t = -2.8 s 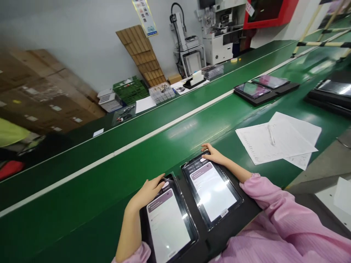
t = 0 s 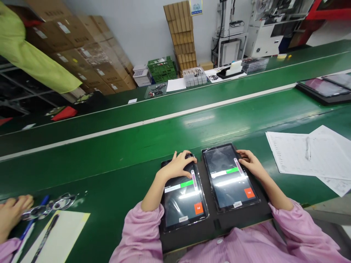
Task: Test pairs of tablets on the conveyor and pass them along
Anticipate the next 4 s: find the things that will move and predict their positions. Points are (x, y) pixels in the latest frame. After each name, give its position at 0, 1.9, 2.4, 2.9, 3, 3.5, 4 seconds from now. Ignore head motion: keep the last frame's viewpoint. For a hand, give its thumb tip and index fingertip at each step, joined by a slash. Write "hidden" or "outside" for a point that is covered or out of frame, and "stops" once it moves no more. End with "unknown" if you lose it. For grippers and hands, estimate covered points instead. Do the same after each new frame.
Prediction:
black foam tray with two tablets: (207, 190) (207, 190) (199, 164) (203, 175) (202, 177) (203, 180) (203, 180)
left hand: (191, 176)/(196, 163) (130, 150)/(139, 160) (155, 176)/(162, 161) (157, 162)/(157, 153) (159, 169)/(154, 156) (165, 198)/(157, 167) (163, 198)/(158, 166)

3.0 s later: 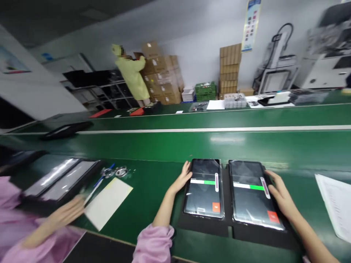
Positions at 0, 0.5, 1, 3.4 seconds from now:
left hand: (190, 172)/(186, 159) (189, 199)/(187, 169) (188, 199)/(188, 169) (245, 177)/(243, 177)
right hand: (269, 183)/(263, 171) (229, 231)/(232, 207) (234, 219)/(233, 207) (262, 171)/(261, 169)

